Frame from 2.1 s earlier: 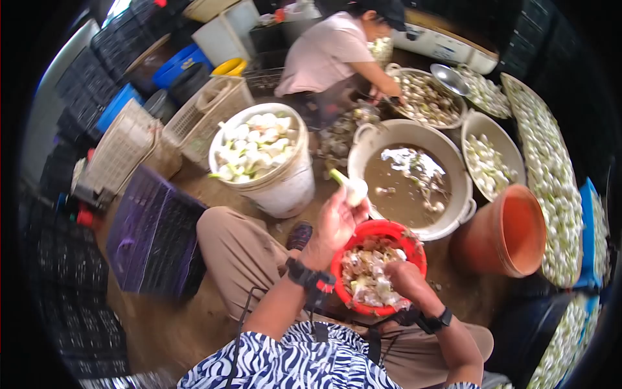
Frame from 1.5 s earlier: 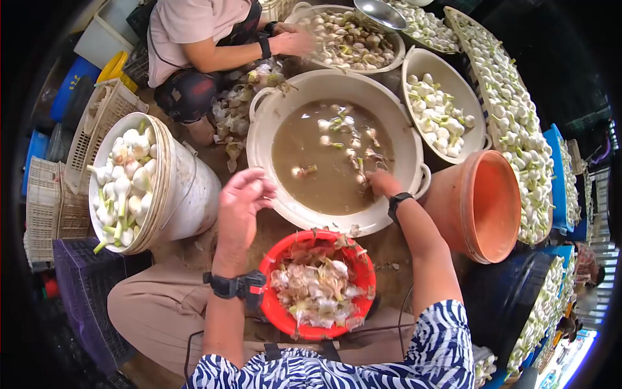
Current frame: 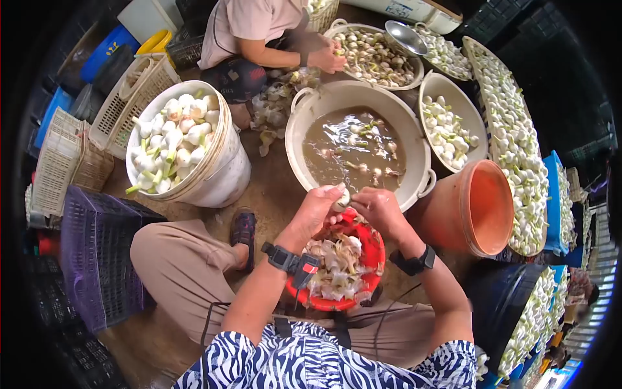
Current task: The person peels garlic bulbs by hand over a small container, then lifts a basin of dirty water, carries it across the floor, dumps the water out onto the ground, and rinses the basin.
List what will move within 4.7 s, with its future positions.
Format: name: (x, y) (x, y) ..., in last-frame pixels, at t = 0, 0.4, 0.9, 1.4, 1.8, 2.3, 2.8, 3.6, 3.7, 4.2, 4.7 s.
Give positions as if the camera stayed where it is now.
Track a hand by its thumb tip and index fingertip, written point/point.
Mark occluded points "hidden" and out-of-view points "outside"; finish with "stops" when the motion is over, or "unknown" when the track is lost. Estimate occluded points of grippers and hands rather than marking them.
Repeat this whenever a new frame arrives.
garlic bulb with green stem: (341, 197) (353, 242) (358, 253) (348, 246) (355, 248) (355, 257) (353, 260) (356, 257) (356, 257) (352, 248) (436, 213)
left hand: (341, 184)/(347, 195) (355, 240)/(361, 231) (360, 251)/(358, 237) (337, 245)/(348, 230) (354, 256)/(356, 235) (360, 271)/(362, 235) (355, 267)/(357, 241) (359, 264)/(360, 239) (362, 266)/(363, 239) (347, 241)/(358, 225) (441, 213)/(431, 186)
right hand: (355, 204)/(359, 201) (372, 238)/(374, 241) (372, 248)/(365, 249) (366, 257)/(373, 245) (373, 253)/(373, 259) (375, 250)/(369, 253) (373, 263)/(369, 262) (374, 258)/(372, 258) (375, 255)/(377, 258) (365, 261)/(369, 252) (349, 270)/(344, 262)

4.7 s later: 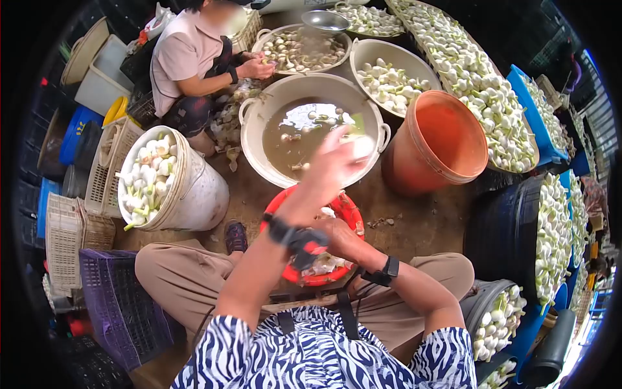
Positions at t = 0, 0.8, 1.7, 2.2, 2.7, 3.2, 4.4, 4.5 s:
garlic bulb with green stem: hidden (322, 145) (309, 193) (294, 209) (306, 205) (302, 204) hidden hidden
left hand: (355, 139)/(351, 125) (288, 149)/(290, 147) (306, 192)/(305, 176) (292, 209)/(297, 193) (305, 213)/(306, 191) (301, 205)/(308, 191) (251, 153)/(252, 150) (261, 144)/(267, 146)
right hand: (316, 232)/(309, 227) (320, 141)/(325, 145) (323, 190)/(325, 191) (314, 206)/(311, 195) (317, 199)/(316, 198) (315, 197)/(312, 201) (296, 148)/(300, 145) (288, 142)/(289, 146)

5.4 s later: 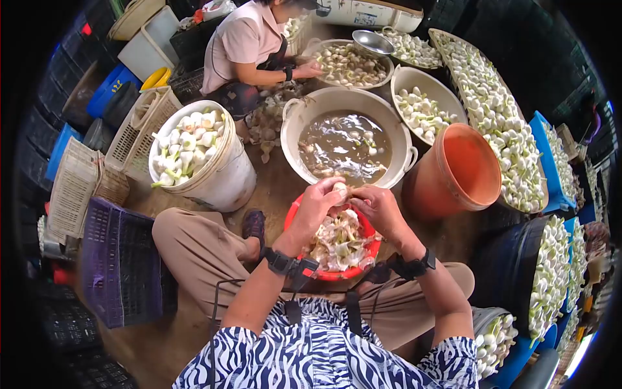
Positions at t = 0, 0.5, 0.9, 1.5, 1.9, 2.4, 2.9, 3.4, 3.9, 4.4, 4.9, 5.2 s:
garlic bulb with green stem: (339, 191) (344, 200) (346, 205) (329, 189) (348, 201) (350, 200) (319, 181) hidden hidden hidden hidden hidden
garlic bulb with green stem: hidden hidden hidden hidden hidden hidden hidden (352, 168) (351, 157) (333, 180) (322, 198) (218, 134)
left hand: (339, 189)/(346, 180) (345, 202)/(353, 191) (348, 208)/(350, 190) (319, 186)/(324, 177) (349, 210)/(349, 187) (350, 209)/(353, 185) (305, 180)/(312, 172) (220, 133)/(229, 126) (323, 148)/(324, 148) (333, 175)/(337, 179) (325, 188)/(326, 186) (210, 125)/(210, 119)
right hand: (355, 198)/(354, 196) (361, 199)/(361, 198) (359, 202)/(356, 203) (355, 212)/(358, 201) (365, 197)/(363, 201) (364, 199)/(368, 201) (344, 237)/(342, 236) (366, 175)/(365, 178) (350, 157)/(349, 155) (341, 183)/(343, 181) (331, 206)/(327, 202) (340, 205)/(341, 207)

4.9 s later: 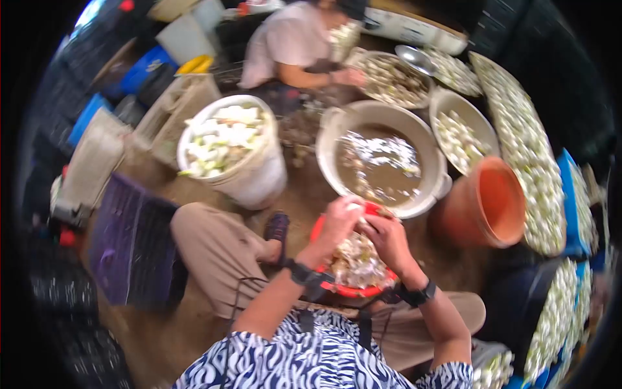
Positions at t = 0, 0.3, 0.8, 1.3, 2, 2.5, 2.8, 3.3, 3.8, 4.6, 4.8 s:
garlic bulb with green stem: (358, 216) (260, 134) hidden hidden hidden hidden hidden hidden hidden hidden hidden
garlic bulb with green stem: hidden hidden (413, 172) (367, 167) (346, 200) (370, 218) (379, 217) (456, 194) hidden hidden hidden
garlic bulb with green stem: hidden hidden hidden hidden hidden (415, 192) (415, 192) (415, 192) (401, 193) (379, 195) (387, 209)
left hand: (362, 206)/(362, 204) (255, 124)/(254, 117) (315, 130)/(315, 125) (372, 172)/(366, 162) (335, 196)/(351, 192) (365, 208)/(369, 209) (353, 208)/(352, 207) (361, 234)/(363, 228) (361, 186)/(362, 179) (381, 200)/(378, 188) (388, 212)/(383, 198)
right hand: (366, 226)/(363, 221) (374, 225)/(373, 226) (416, 170)/(414, 164) (376, 161)/(374, 175) (376, 247)/(369, 240) (380, 226)/(379, 214) (393, 221)/(391, 215) (475, 194)/(471, 193) (388, 196)/(383, 194) (394, 202)/(393, 201) (399, 212)/(395, 213)

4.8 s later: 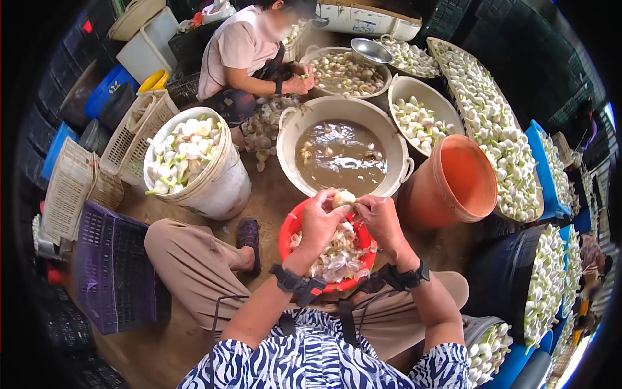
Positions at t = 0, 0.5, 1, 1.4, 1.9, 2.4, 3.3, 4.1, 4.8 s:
garlic bulb with green stem: (343, 200) (348, 202) (334, 209) (328, 212) (339, 219) (326, 209) (340, 230) (318, 220) (208, 158)
left hand: (347, 203)/(341, 191) (349, 206)/(342, 192) (329, 209)/(332, 194) (323, 205)/(336, 201) (340, 220)/(347, 199) (318, 205)/(327, 193) (351, 233)/(349, 198) (326, 229)/(316, 180) (209, 150)/(208, 145)
right hand: (359, 202)/(356, 203) (361, 205)/(358, 209) (367, 204)/(371, 205) (341, 215)/(343, 214) (349, 209)/(348, 213) (371, 193)/(367, 198) (359, 214)/(360, 215) (332, 217)/(329, 213) (334, 232)/(325, 230)

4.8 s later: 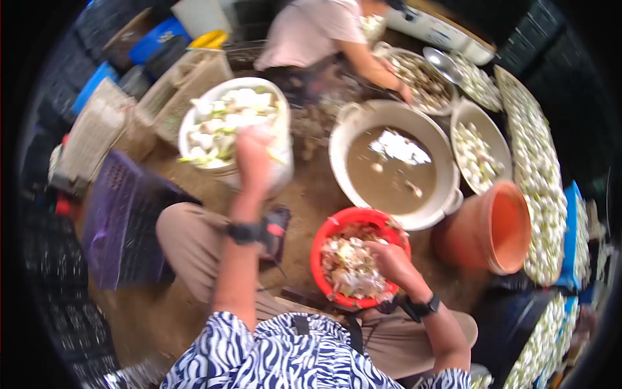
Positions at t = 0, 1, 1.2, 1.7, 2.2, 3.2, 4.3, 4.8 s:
garlic bulb with green stem: (262, 142) (236, 125) (236, 125) hidden hidden hidden hidden hidden
garlic bulb with green stem: hidden (380, 182) (387, 202) (389, 244) (389, 236) (393, 253) (360, 167) hidden
left hand: (265, 133)/(265, 127) (384, 173)/(387, 181) (391, 193)/(387, 205) (394, 242)/(397, 230) (386, 232)/(397, 228) (393, 265)/(400, 240) (382, 238)/(385, 230) (385, 230)/(385, 226)
right hand: (377, 254)/(368, 249) (385, 191)/(386, 196) (393, 216)/(394, 215) (401, 243)/(398, 244) (414, 245)/(413, 241) (411, 250)/(410, 252) (379, 161)/(376, 161) (414, 171)/(415, 165)

